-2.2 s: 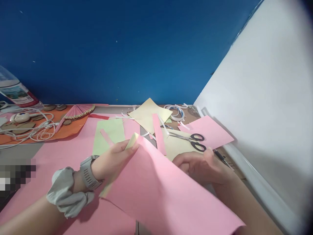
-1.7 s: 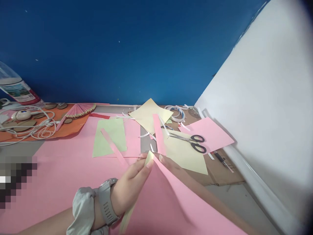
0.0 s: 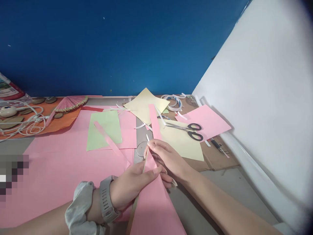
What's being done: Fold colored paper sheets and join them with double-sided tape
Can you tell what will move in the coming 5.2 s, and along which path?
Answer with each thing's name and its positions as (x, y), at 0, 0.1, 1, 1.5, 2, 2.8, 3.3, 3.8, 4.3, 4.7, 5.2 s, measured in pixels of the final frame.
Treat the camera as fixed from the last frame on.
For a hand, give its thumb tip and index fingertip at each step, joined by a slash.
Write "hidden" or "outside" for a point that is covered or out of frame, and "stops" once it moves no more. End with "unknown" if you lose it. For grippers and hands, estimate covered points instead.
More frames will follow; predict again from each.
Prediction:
pink paper sheet with yellow edge strip: (154, 204) (155, 203) (154, 203) (155, 203) (156, 202) (160, 203) (159, 198) (162, 200) (162, 196) (159, 194) (158, 190)
left hand: (163, 165)/(170, 176) (162, 166)/(169, 175) (157, 161)/(169, 173) (158, 163)/(167, 175) (157, 160)/(169, 172) (156, 162)/(146, 178) (156, 162)/(146, 177) (156, 164)/(145, 180) (155, 163)/(145, 180) (153, 159)/(144, 175) (153, 161)/(141, 173)
right hand: (149, 143)/(151, 155) (149, 143)/(152, 155) (149, 146)/(150, 157) (147, 147)/(151, 158) (150, 146)/(152, 157) (154, 141)/(160, 151) (158, 135)/(162, 146) (158, 135)/(163, 146) (165, 132)/(165, 145) (157, 140)/(169, 150) (157, 141)/(160, 149)

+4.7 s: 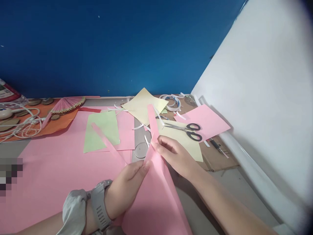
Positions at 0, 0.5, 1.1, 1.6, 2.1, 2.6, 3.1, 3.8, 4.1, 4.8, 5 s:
pink paper sheet with yellow edge strip: (156, 197) (155, 194) (149, 164) (149, 166) (152, 174) (152, 177) (151, 179) (151, 179) (152, 178) (155, 176) (155, 175)
left hand: (150, 161)/(142, 177) (151, 163)/(138, 176) (139, 145)/(137, 155) (139, 147)/(136, 155) (143, 153)/(135, 165) (143, 154)/(134, 167) (141, 155)/(133, 166) (143, 155)/(134, 166) (143, 156)/(133, 167) (145, 157)/(141, 166) (145, 157)/(144, 164)
right hand: (154, 142)/(167, 152) (154, 143)/(158, 151) (188, 123)/(185, 129) (188, 123)/(186, 129) (176, 128)/(177, 138) (171, 130)/(173, 138) (164, 134)/(166, 142) (164, 134)/(164, 141) (170, 129)/(170, 139) (189, 122)/(179, 132) (193, 121)/(183, 131)

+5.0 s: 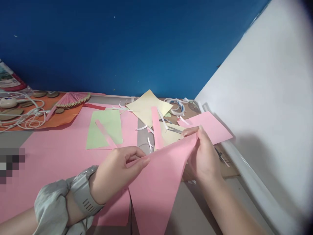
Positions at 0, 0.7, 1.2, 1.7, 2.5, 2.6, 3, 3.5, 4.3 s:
pink paper sheet with yellow edge strip: (158, 178) (157, 176) (156, 176) (156, 176) (158, 150) (159, 147) (160, 146) (172, 145) (159, 146)
left hand: (149, 158)/(147, 166) (147, 157)/(148, 162) (147, 156)/(146, 164) (147, 156)/(146, 164) (146, 164)/(152, 157) (146, 164)/(153, 159) (141, 166)/(153, 163) (156, 179)/(157, 182) (148, 161)/(148, 166)
right hand: (200, 127)/(188, 136) (203, 127)/(190, 137) (199, 128)/(187, 137) (199, 128)/(187, 137) (156, 160)/(154, 184) (157, 151)/(153, 176) (159, 153)/(160, 180) (164, 156)/(164, 178) unknown

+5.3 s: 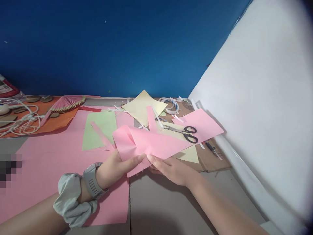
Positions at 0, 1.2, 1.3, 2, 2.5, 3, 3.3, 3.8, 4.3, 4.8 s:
pink paper sheet with yellow edge strip: (147, 145) (146, 144) (145, 142) (125, 126) (114, 121) (107, 122) (118, 127) (117, 129) stops
black-handled scissors: (180, 131) (180, 131) (180, 131) (178, 133) (184, 139) (157, 155) (152, 154) (149, 155) stops
left hand: (144, 156)/(150, 145) (145, 155)/(149, 143) (142, 153)/(146, 143) (130, 138)/(129, 143) (123, 133)/(124, 134) (123, 132)/(124, 129) (125, 132)/(128, 131) (124, 132)/(127, 136) stops
right hand: (150, 156)/(147, 170) (151, 156)/(150, 171) (150, 155)/(153, 172) (193, 137)/(189, 134) (188, 148)/(184, 144) (164, 163)/(163, 161) (162, 164)/(160, 163) (158, 160)/(158, 163) (155, 159)/(157, 163) (155, 157)/(158, 163)

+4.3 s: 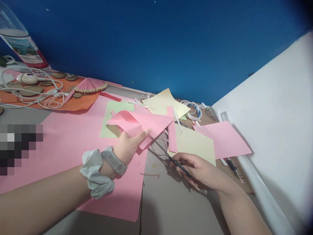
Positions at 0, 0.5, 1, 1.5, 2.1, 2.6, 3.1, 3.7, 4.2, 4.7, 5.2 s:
pink paper sheet with yellow edge strip: (140, 125) (140, 125) (141, 124) (141, 124) (141, 124) (160, 137) (154, 136) (161, 139) (170, 155) (173, 152) (168, 134)
black-handled scissors: (170, 158) (170, 158) (170, 157) (170, 157) (171, 158) (217, 136) (215, 134) (227, 138) (259, 140) (245, 136) (211, 140)
left hand: (149, 130)/(151, 132) (148, 128)/(150, 134) (148, 127)/(150, 132) (149, 128)/(150, 130) (149, 127)/(151, 127) (167, 155)/(166, 153) (154, 135)/(166, 156) (171, 160)/(177, 186) unknown
right hand: (174, 163)/(174, 168) (174, 162)/(173, 168) (173, 162)/(173, 168) (174, 162)/(173, 168) (177, 166)/(179, 172) (196, 140)/(197, 141) (211, 137)/(198, 143) (199, 142)/(197, 140) (211, 140)/(212, 140) (206, 138)/(209, 137) (197, 143)/(200, 135)

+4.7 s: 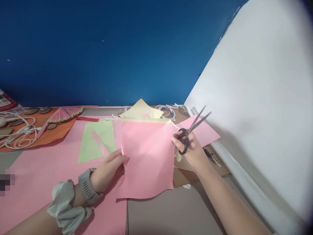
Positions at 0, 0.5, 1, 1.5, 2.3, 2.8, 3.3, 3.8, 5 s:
pink paper sheet with yellow edge strip: (148, 158) (139, 143) (141, 145) (141, 145) (144, 138) (150, 139) (153, 163) (158, 201) (154, 214)
black-handled scissors: (190, 130) (177, 138) (174, 141) (178, 141) stops
left hand: (132, 155)/(128, 163) (132, 149)/(131, 141) (126, 145)/(128, 139) (127, 147)/(130, 142) (133, 154)/(136, 157) (132, 155)/(124, 168) (122, 146)/(138, 145) (149, 179)/(138, 185) (148, 171)/(138, 186)
right hand: (173, 138)/(177, 135) (172, 143)/(175, 135) (181, 137)/(180, 138) (161, 154)/(157, 155) (164, 153)/(159, 152) (168, 151)/(164, 154) unknown

